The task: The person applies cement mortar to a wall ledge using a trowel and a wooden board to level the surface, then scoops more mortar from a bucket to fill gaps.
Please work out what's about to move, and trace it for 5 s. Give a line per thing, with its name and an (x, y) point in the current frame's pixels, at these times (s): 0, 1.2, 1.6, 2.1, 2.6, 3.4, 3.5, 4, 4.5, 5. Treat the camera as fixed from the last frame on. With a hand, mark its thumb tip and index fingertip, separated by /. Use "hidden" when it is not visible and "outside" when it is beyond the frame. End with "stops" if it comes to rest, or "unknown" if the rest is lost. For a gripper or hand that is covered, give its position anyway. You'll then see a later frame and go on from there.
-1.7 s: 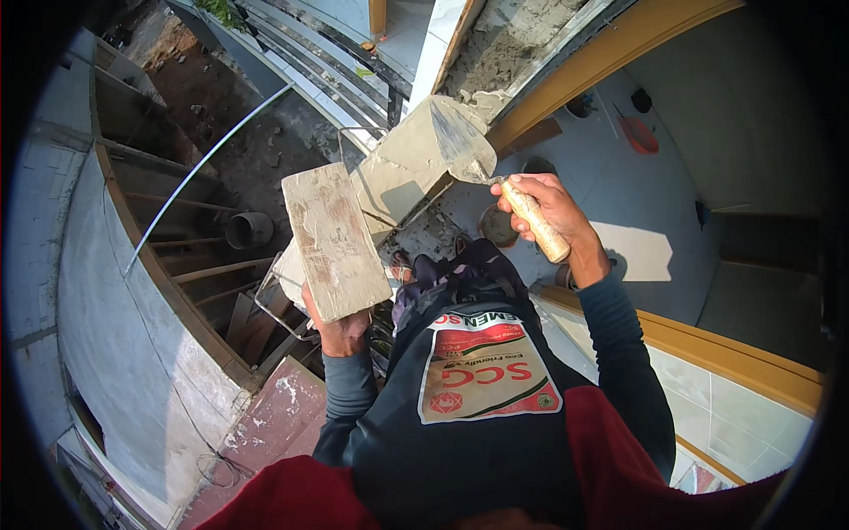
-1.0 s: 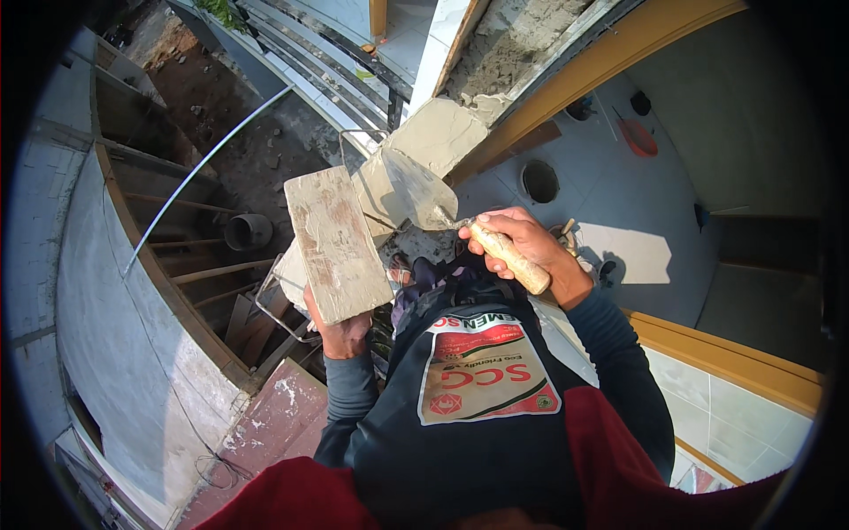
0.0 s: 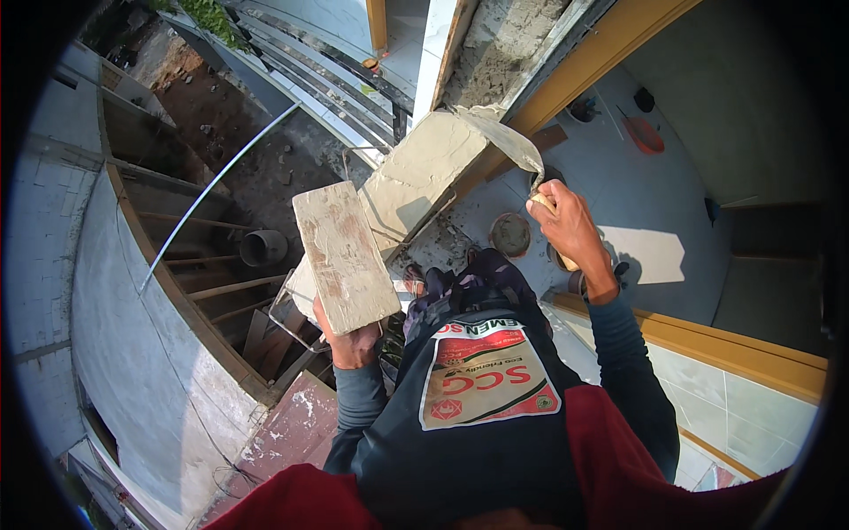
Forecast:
steel trowel with wooden handle: (531, 162) (540, 219) (527, 177) (547, 178) (540, 169) (538, 202) (548, 210) (554, 261) (522, 232) (515, 244)
rectangular wooden mortar board: (345, 257) (377, 187) (422, 191) (375, 238) (376, 239) (391, 240) (403, 245) (512, 271) (488, 344) (493, 369)
left hand: (326, 283)/(337, 254) (353, 198)/(374, 174) (397, 205)/(415, 185) (355, 253)/(368, 232) (355, 256)/(371, 235) (371, 252)/(382, 231) (384, 255)/(392, 233) (507, 274)/(501, 260) (495, 355)/(490, 349) (480, 369)/(487, 368)
right hand: (533, 202)/(542, 196) (568, 271)/(557, 263) (529, 232)/(538, 214) (542, 225)/(550, 213) (537, 215)/(545, 206) (534, 248)/(543, 234) (543, 256)/(553, 243) (550, 279)/(555, 275) (526, 249)/(525, 246) (519, 262)/(519, 252)

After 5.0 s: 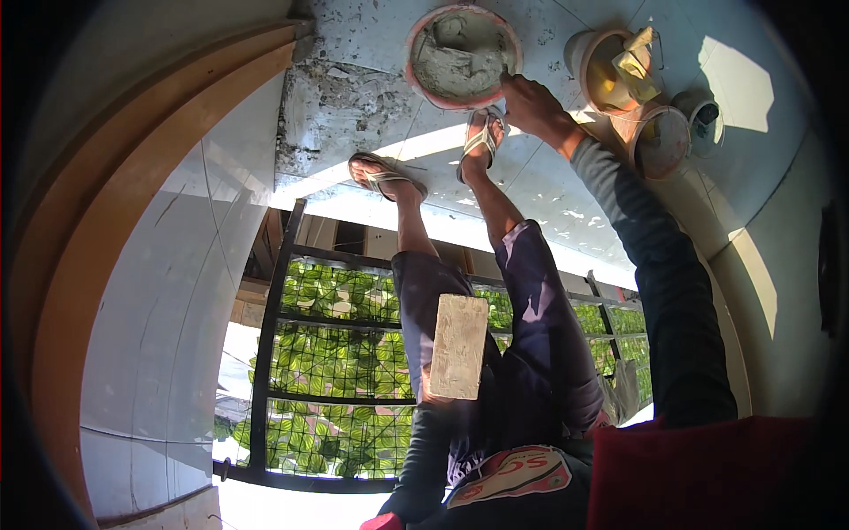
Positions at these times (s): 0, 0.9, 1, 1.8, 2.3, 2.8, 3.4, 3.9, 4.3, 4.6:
steel trowel with wooden handle: (494, 66) (504, 109) (520, 111) (542, 200) (613, 317) hidden hidden hidden hidden hidden
rectangular wooden mortar board: (459, 347) (423, 242) (421, 183) (460, 89) (468, 119) outside outside outside outside outside
left hand: (436, 356)/(451, 341) (405, 259)/(409, 226) (406, 195)/(407, 166) (438, 99)/(462, 79) (417, 148)/(472, 103) outside (228, 525)/outside outside (219, 525)/(213, 528) outside
right hand: (507, 109)/(506, 86) (513, 125)/(505, 128) (531, 143)/(522, 141) (521, 267)/(544, 233) (582, 415)/(589, 351) unknown

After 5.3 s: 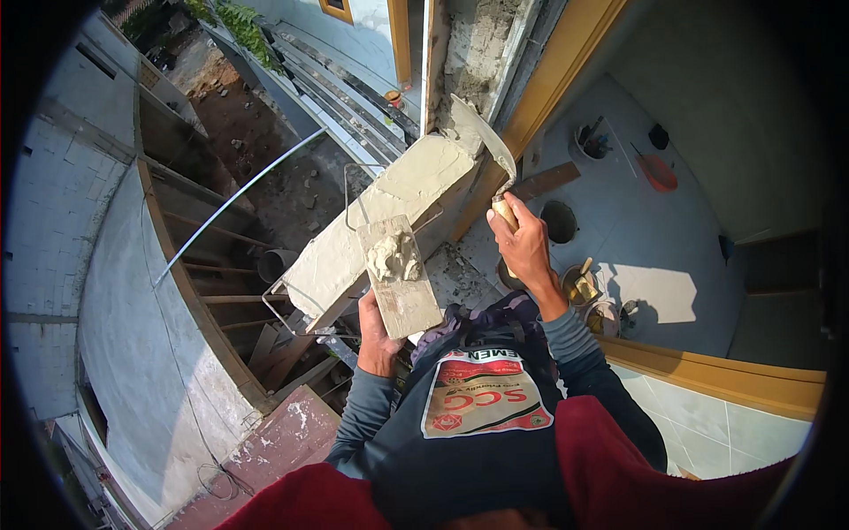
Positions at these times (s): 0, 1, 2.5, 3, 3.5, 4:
steel trowel with wooden handle: (505, 170) (503, 175) (512, 236) (459, 175) (448, 206) (518, 245)
left hand: (381, 281)/(400, 266) (371, 283)/(391, 269) (366, 283)/(386, 267) stops
right hand: (492, 213)/(503, 199) (495, 219)/(501, 204) (539, 252)/(520, 257) (467, 216)/(469, 202) (461, 224)/(466, 215) (522, 272)/(529, 259)

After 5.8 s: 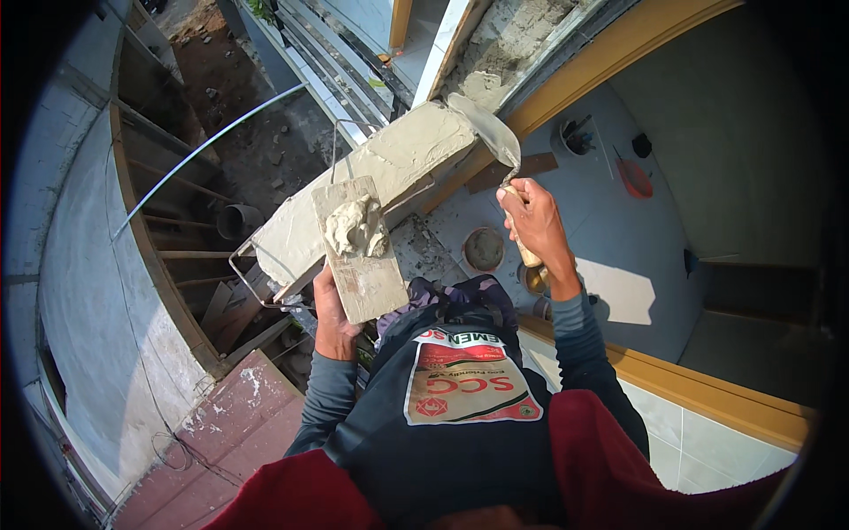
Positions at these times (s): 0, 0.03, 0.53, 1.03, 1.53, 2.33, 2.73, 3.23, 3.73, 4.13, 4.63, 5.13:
steel trowel with wooden handle: (508, 162) (514, 161) (491, 152) (487, 175) (470, 169) (467, 169) (454, 184) (447, 184) (472, 168) (438, 197) (439, 183) (484, 178)
right hand: (502, 195)/(508, 190) (507, 196)/(511, 192) (481, 184)/(493, 176) (501, 189)/(490, 195) (493, 175)/(472, 182) (497, 175)/(473, 182) (485, 190)/(462, 198) (479, 189)/(454, 199) (496, 174)/(474, 183) (475, 201)/(449, 211) (467, 180)/(454, 197) (513, 185)/(493, 195)

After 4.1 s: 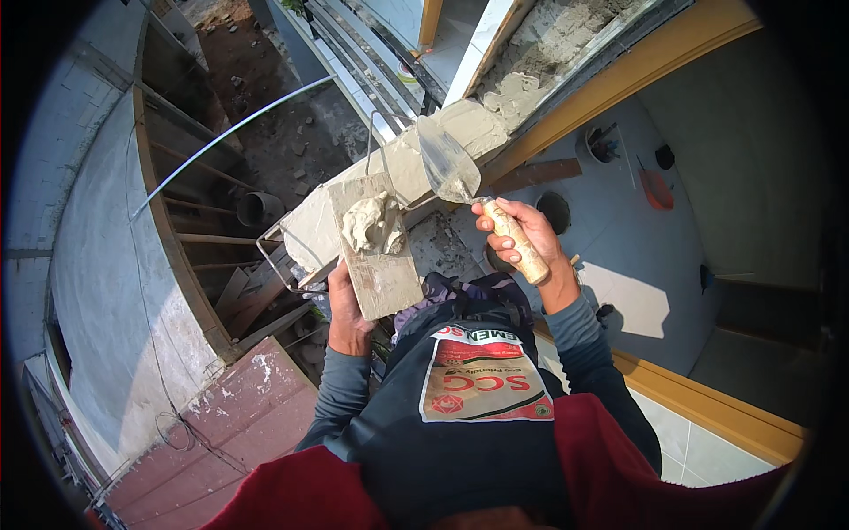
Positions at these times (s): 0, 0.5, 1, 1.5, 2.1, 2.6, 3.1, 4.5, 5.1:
steel trowel with wooden handle: (467, 193) (469, 180) (512, 178) (532, 224) (516, 190) (495, 216) (499, 171) (498, 233) (484, 231)
right hand: (504, 200)/(477, 208) (497, 178)/(482, 194) (540, 186)/(520, 195) (556, 242)/(534, 243) (541, 203)/(519, 209) (535, 218)/(511, 229) (529, 178)/(508, 184) (536, 232)/(516, 244) (526, 236)/(503, 252)

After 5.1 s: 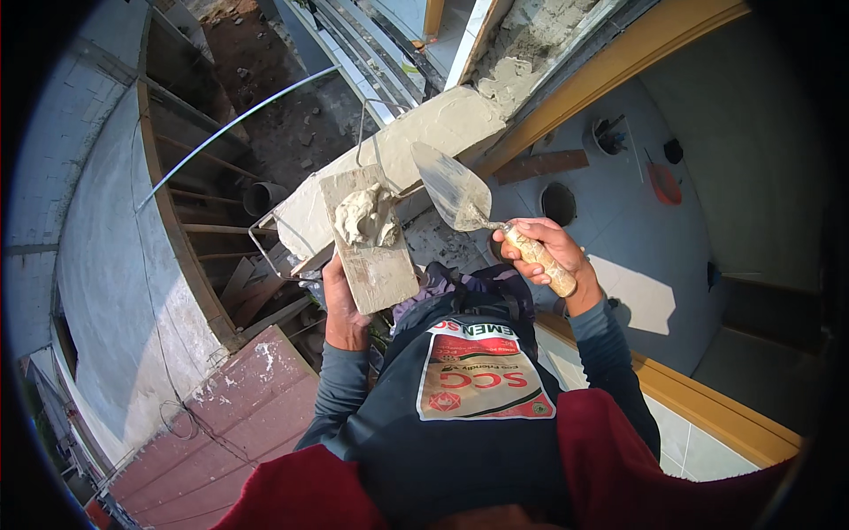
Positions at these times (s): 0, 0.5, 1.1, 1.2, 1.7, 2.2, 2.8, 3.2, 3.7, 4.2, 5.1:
steel trowel with wooden handle: (480, 220) (510, 228) (512, 223) (516, 220) (526, 157) (557, 137) (584, 177) (545, 122) (580, 172) (549, 214) (494, 212)
rectangular wooden mortar board: (369, 238) (406, 172) (411, 175) (408, 175) (391, 188) (375, 201) (359, 221) (366, 213) (387, 198) (428, 179) (407, 160)
left hand: (344, 245)/(366, 226) (381, 177)/(408, 159) stops
right hand: (524, 225)/(500, 242) (537, 266)/(546, 245) (526, 249)/(535, 233) (525, 246)/(535, 231) (518, 200)/(532, 183) (544, 172)/(541, 165) (563, 219)/(564, 208) (525, 156)/(526, 151) (558, 212)/(559, 200) (544, 273)/(557, 251) (514, 239)/(525, 231)

